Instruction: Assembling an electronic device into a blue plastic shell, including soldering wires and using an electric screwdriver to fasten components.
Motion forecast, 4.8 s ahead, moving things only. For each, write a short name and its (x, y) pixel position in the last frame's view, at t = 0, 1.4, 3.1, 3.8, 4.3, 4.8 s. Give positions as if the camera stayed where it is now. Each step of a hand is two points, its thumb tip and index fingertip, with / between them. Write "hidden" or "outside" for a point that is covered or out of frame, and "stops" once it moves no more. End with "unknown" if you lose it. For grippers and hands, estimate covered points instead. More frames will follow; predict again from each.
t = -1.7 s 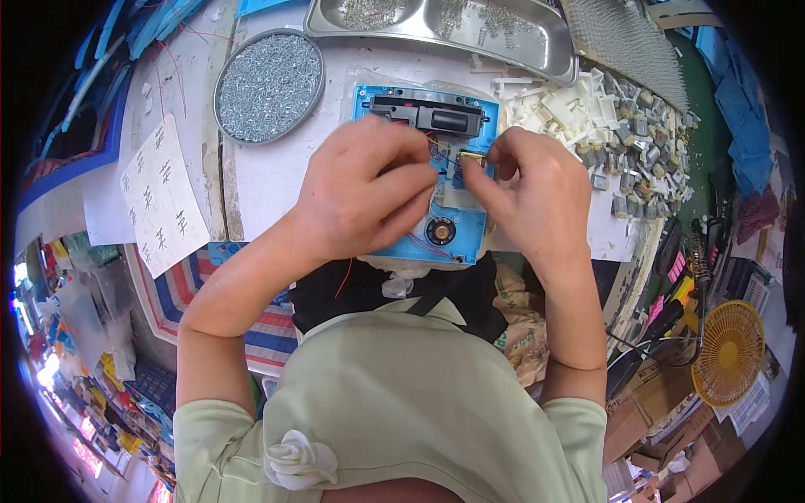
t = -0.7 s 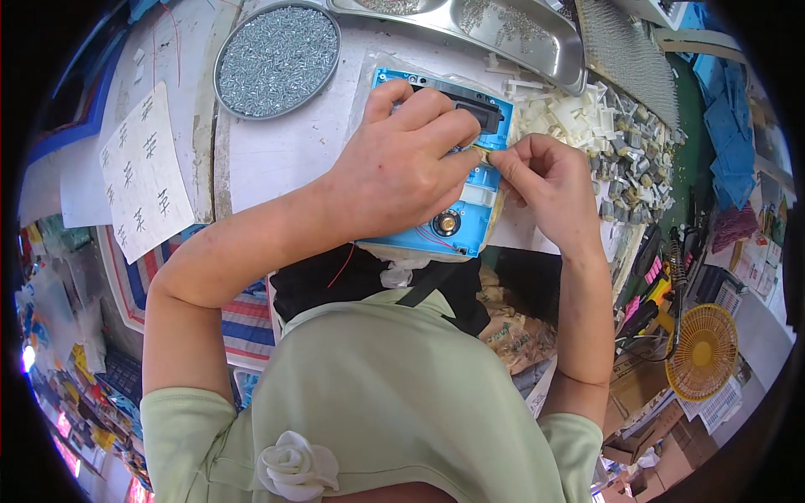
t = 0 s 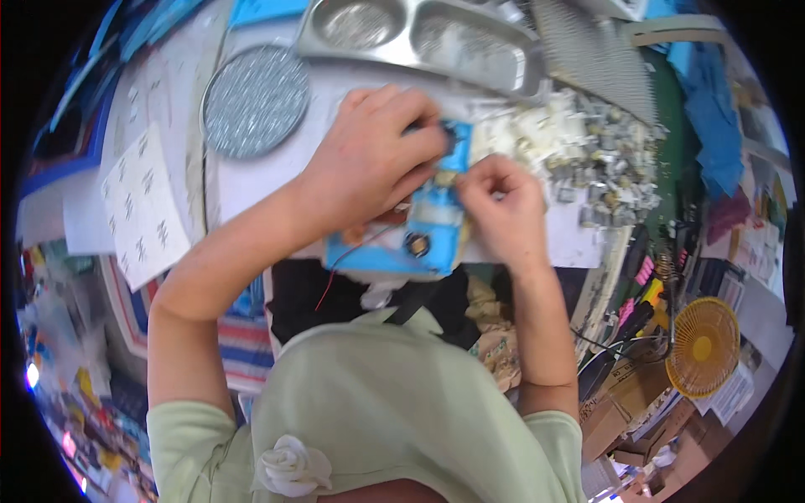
blue plastic back cover: hidden hidden (744, 148) (454, 132) (404, 184) (399, 187)
left hand: (420, 175)/(423, 155) (422, 167)/(428, 134) (434, 140)/(443, 71) (408, 162)/(380, 56) (376, 199)/(353, 119) (353, 214)/(339, 156)
right hand: (454, 189)/(458, 192) (666, 56)/(676, 36) (737, 161)/(737, 168) (514, 195)/(556, 130) (447, 229)/(474, 172) (442, 235)/(451, 179)

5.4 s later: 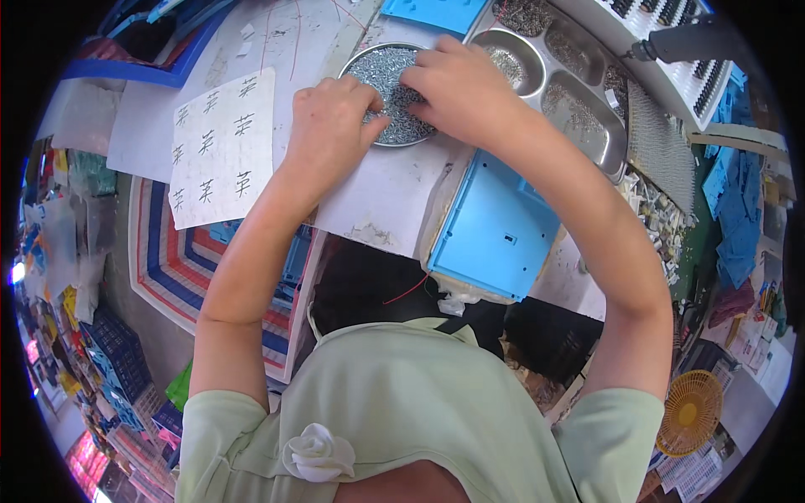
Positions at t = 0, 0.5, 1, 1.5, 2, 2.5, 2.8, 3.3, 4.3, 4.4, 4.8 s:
gray electric screwdriver: (689, 43) (689, 43) (689, 43) (689, 43) (689, 43) (689, 43) (689, 43) hidden hidden hidden (685, 337)
left hand: (376, 113)/(373, 112) (373, 97)/(366, 96) (425, 139)/(422, 140) (437, 152)/(428, 159) (473, 171)/(451, 165) (368, 113)/(363, 103) (365, 106)/(362, 104) (507, 262)/(513, 258) (369, 90)/(365, 84) (370, 91)/(366, 84) (499, 249)/(512, 241)
right hand: (419, 95)/(422, 89) (401, 80)/(406, 69) (596, 199)/(599, 191) (556, 180)/(554, 172) (557, 167)/(558, 156) (407, 86)/(411, 80) (533, 147)/(534, 137) (527, 240)/(532, 228) unknown

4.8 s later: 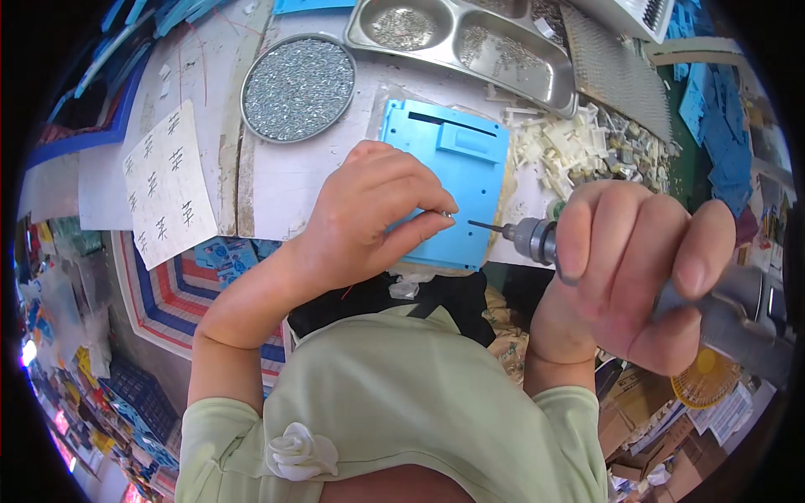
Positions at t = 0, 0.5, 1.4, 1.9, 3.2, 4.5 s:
gray electric screwdriver: (679, 299) (675, 288) (655, 328) (568, 374) (652, 147) (702, 264)
left hand: (436, 220)/(444, 208) (444, 233)/(449, 215) (425, 214)/(411, 206) (436, 224)/(435, 213) (435, 237)/(428, 228) (382, 182)/(407, 201)
right hand: (681, 342)/(691, 273) (649, 326)/(657, 244) (576, 335)/(594, 287) (488, 350)/(514, 331) (562, 104)/(569, 109) (655, 431)/(652, 281)

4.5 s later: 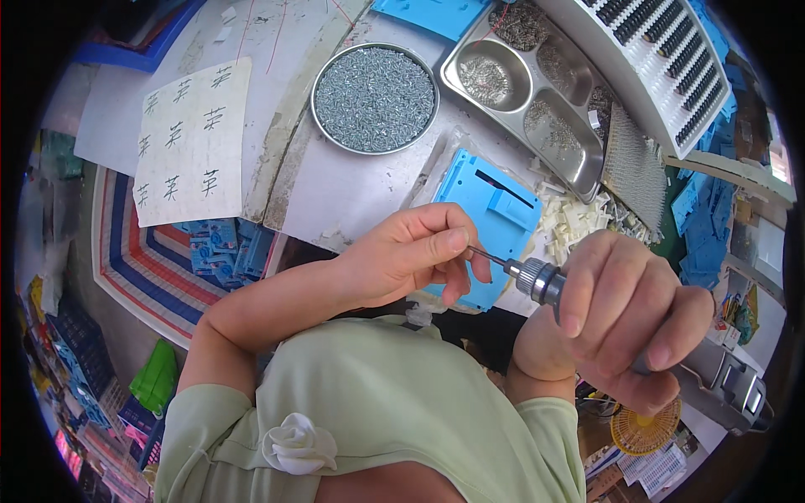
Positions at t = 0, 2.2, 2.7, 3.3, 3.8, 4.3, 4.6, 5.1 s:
gray electric screwdriver: (667, 350) (623, 340) (562, 323) (592, 346) (582, 394) (511, 396) (566, 380) (646, 340)
left hand: (455, 231)/(467, 252) (435, 250)/(441, 239) (372, 113)/(371, 105) (383, 111)/(374, 100) (422, 281)/(421, 273) (404, 287)/(454, 235) (403, 260)/(456, 234) (459, 261)/(492, 248)
right hand: (646, 424)/(652, 363) (583, 371)/(579, 302) (451, 304)/(472, 266) (511, 368)/(531, 294) (543, 419)/(537, 360) (409, 351)/(436, 331) (489, 384)/(501, 341) (624, 312)/(626, 291)

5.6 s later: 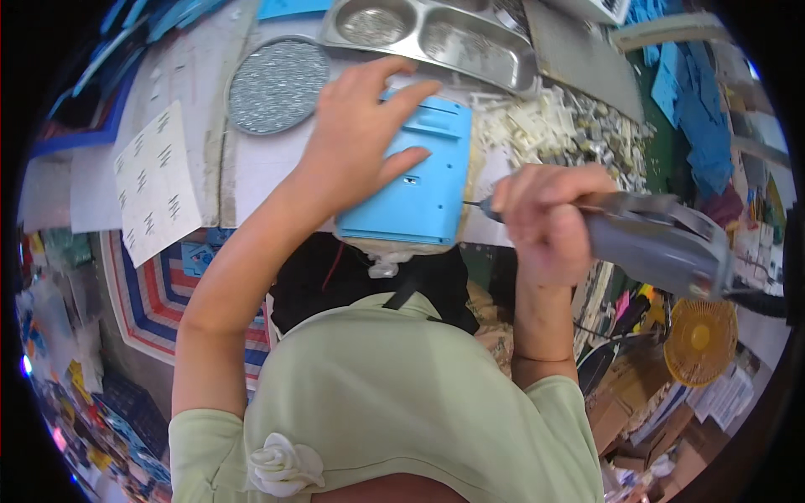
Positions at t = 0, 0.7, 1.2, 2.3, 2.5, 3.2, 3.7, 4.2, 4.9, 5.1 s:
gray electric screwdriver: (629, 239) (672, 163) (674, 148) outside stops
blue device shell with circuit board and loose wires: hidden outside outside outside (384, 185) (406, 166) stops
left hand: (415, 133)/(425, 100) (222, 297)/(215, 300) outside (186, 55)/(172, 41) (296, 160)/(274, 159) (376, 250)/(384, 221) (375, 251)/(385, 220) (377, 248)/(384, 219) (379, 278)/(391, 270) (330, 248)/(320, 246)
right hand: (559, 224)/(553, 195) (645, 147)/(618, 104) (625, 120)/(623, 72) (583, 141)/(568, 110) (457, 110)/(385, 116) (453, 179)/(463, 138) (419, 176)/(424, 168) (419, 160)/(433, 160) (411, 249)/(406, 222) (370, 249)/(365, 224)

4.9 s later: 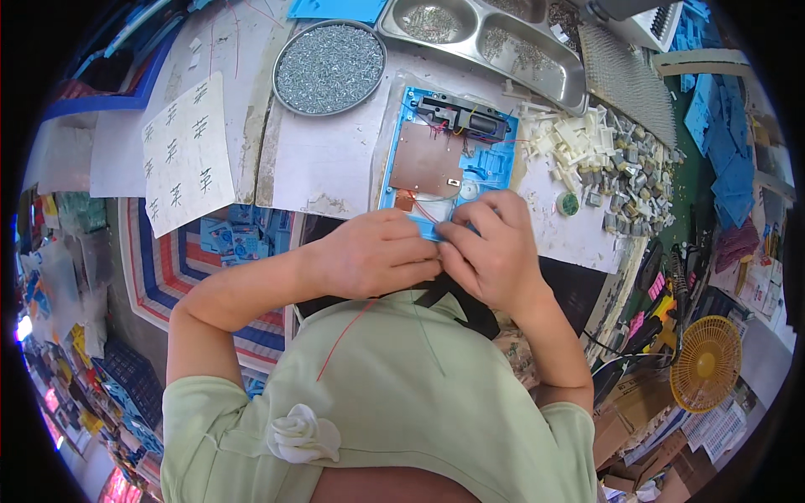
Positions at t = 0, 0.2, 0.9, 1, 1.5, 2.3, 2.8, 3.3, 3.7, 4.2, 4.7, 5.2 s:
white plastic plunger piece: hidden hidden hidden hidden hidden hidden hidden (566, 152) (599, 195) (512, 238) (543, 249) (561, 235)
small metal spring: hidden hidden hidden hidden hidden hidden hidden hidden hidden (469, 224) (514, 239) (540, 212)
left hand: (414, 275)/(428, 267) (365, 240)/(355, 237) (379, 246)/(383, 234) (380, 246)/(385, 234) (378, 249)/(381, 236) (378, 243)/(384, 227) (374, 243)/(381, 229) (429, 65)/(432, 58) (513, 60)/(515, 57) (455, 210)/(472, 220) (487, 199)/(497, 178) (468, 198)/(469, 191)
right hand: (449, 248)/(447, 221) (407, 245)/(406, 219) (562, 131)/(563, 113) (634, 51)/(631, 49) outside (477, 224)/(476, 212) (482, 230)/(483, 213) (558, 153)/(566, 144) (610, 201)/(603, 193) (502, 255)/(520, 222) (526, 271)/(545, 235) (561, 245)/(552, 221)

